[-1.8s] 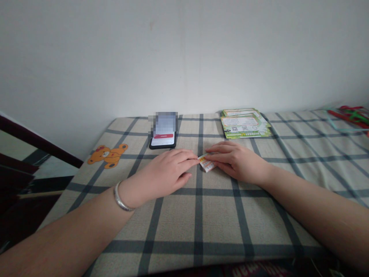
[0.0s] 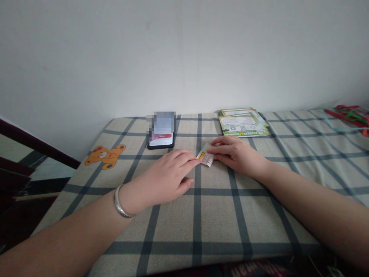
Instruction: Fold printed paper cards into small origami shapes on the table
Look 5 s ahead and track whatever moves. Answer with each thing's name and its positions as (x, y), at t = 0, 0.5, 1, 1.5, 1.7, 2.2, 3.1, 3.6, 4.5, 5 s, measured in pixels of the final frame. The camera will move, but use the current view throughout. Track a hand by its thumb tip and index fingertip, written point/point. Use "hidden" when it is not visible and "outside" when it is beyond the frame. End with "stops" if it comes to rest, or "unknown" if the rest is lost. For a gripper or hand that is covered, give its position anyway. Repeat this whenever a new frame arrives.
right hand: (214, 157)/(206, 152) (213, 155)/(203, 151) (215, 153)/(207, 150) (216, 154)/(206, 149) (214, 154)/(204, 149) (215, 156)/(207, 154) (214, 165)/(207, 166) (214, 164)/(207, 166) (216, 169)/(209, 170) (215, 168)/(209, 170)

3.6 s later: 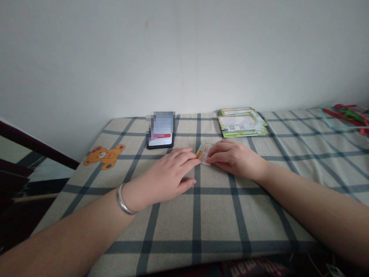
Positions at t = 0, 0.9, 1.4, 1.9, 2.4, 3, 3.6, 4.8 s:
left hand: (194, 181)/(201, 162) (196, 180)/(205, 166) (197, 179)/(204, 165) (197, 179)/(206, 164) (200, 177)/(208, 162) (199, 175)/(210, 163) (199, 176)/(210, 163) (192, 171)/(201, 155)
right hand: (213, 163)/(207, 165) (215, 168)/(208, 169) (215, 167)/(209, 169) (218, 162)/(211, 164) (218, 161)/(211, 163) (219, 158)/(214, 159) (221, 151)/(216, 152) (214, 156)/(209, 136)

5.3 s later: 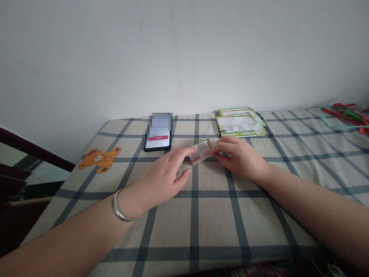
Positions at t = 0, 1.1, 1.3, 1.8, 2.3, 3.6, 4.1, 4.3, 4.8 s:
left hand: (188, 169)/(197, 151) (189, 175)/(200, 168) (189, 175)/(202, 171) (194, 181)/(206, 171) (194, 183)/(206, 172) (194, 183)/(204, 169) (195, 182)/(206, 166) stops
right hand: (217, 154)/(211, 154) (219, 167)/(210, 169) (216, 175)/(205, 172) (217, 163)/(212, 166) (213, 162)/(212, 162) (214, 159)/(208, 157) stops

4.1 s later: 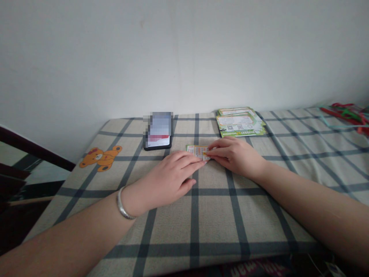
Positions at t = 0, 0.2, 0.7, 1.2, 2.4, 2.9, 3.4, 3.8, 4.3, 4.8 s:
right hand: (213, 156)/(206, 155) (212, 157)/(206, 155) (212, 156)/(206, 156) (210, 155)/(205, 154) (211, 160)/(205, 158) (211, 160)/(206, 161) (212, 163)/(206, 161) (213, 161)/(207, 159) (218, 156)/(217, 158) (220, 153)/(218, 155)

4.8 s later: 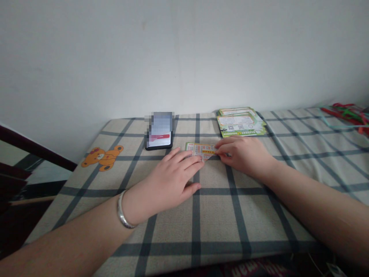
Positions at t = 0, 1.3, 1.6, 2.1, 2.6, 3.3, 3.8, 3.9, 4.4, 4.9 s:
folded printed paper card: (201, 151) (202, 154) (199, 158) (197, 160) (202, 155) (201, 153) (206, 162) (207, 161) (206, 159) (203, 154)
left hand: (200, 186)/(205, 166) (196, 173)/(204, 164) (195, 171)/(199, 171) (194, 170)/(193, 172) (189, 161)/(191, 162) (190, 163)/(187, 136) (188, 161)/(196, 147) (189, 163)/(198, 155) (197, 179)/(207, 170) (194, 179)/(206, 164)
right hand: (221, 154)/(219, 155) (219, 152)/(222, 155) (216, 160)/(217, 160) (212, 168)/(212, 162) (213, 161)/(210, 159) (216, 150)/(218, 151) (215, 151)/(212, 152) (215, 151)/(212, 150) (216, 148)/(213, 147) (221, 156)/(213, 154)

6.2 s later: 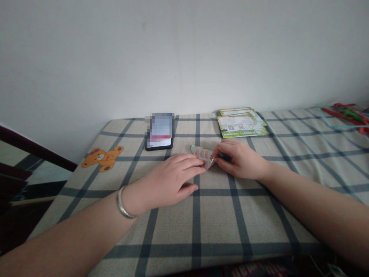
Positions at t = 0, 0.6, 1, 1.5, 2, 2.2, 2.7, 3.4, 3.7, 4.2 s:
left hand: (196, 187)/(207, 171) (197, 184)/(209, 166) (198, 183)/(211, 169) (201, 188)/(210, 167) (199, 183)/(208, 164) stops
right hand: (218, 160)/(215, 161) (213, 155)/(214, 153) (214, 155)/(213, 156) (216, 160)/(210, 159) (214, 155)/(212, 156) (214, 155)/(209, 155) (212, 156)/(206, 156) (212, 155)/(207, 154) (214, 156)/(211, 157) (212, 155)/(208, 156)

